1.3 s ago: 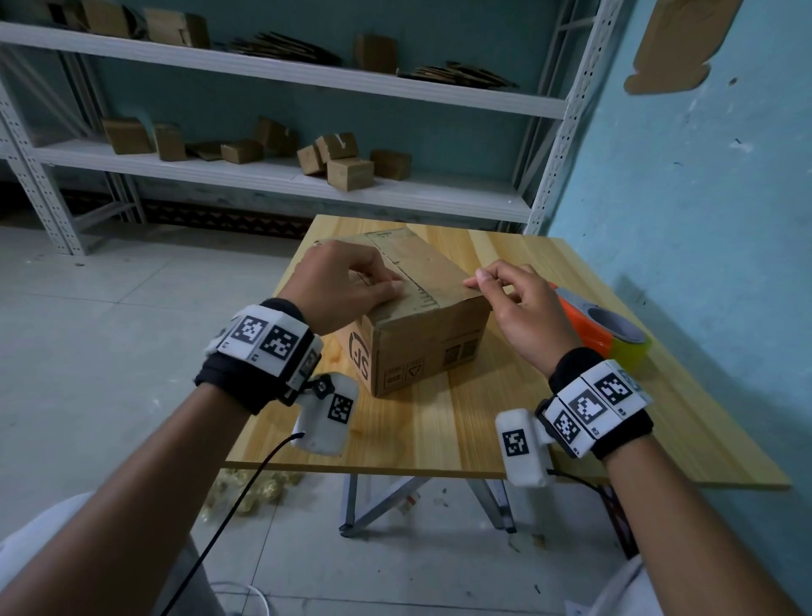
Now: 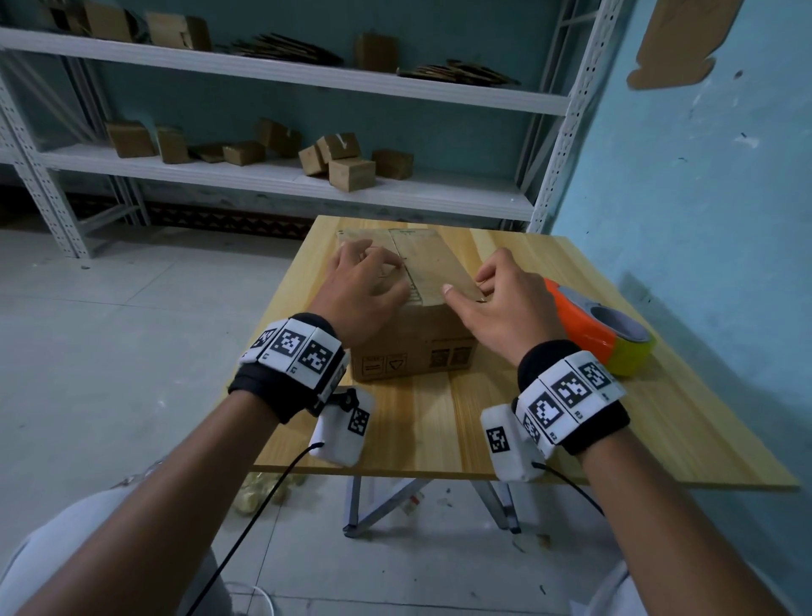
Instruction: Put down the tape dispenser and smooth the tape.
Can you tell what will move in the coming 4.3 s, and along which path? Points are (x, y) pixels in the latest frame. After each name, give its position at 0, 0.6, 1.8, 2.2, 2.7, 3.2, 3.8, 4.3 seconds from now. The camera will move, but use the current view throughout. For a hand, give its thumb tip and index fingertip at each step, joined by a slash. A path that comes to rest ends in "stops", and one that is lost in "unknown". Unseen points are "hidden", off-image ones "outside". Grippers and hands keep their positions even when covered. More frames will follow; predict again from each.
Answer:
left hand: (409, 283)/(403, 262) (398, 289)/(374, 246) (406, 274)/(372, 237) (399, 277)/(375, 240) (388, 280)/(377, 241) (397, 279)/(376, 243) (395, 276)/(386, 245) (377, 276)/(362, 242)
right hand: (445, 282)/(478, 275) (479, 288)/(476, 281) (433, 282)/(476, 276) (442, 285)/(477, 282) (458, 287)/(475, 287) (442, 287)/(474, 290) (438, 289)/(475, 290) (448, 290)/(472, 294)

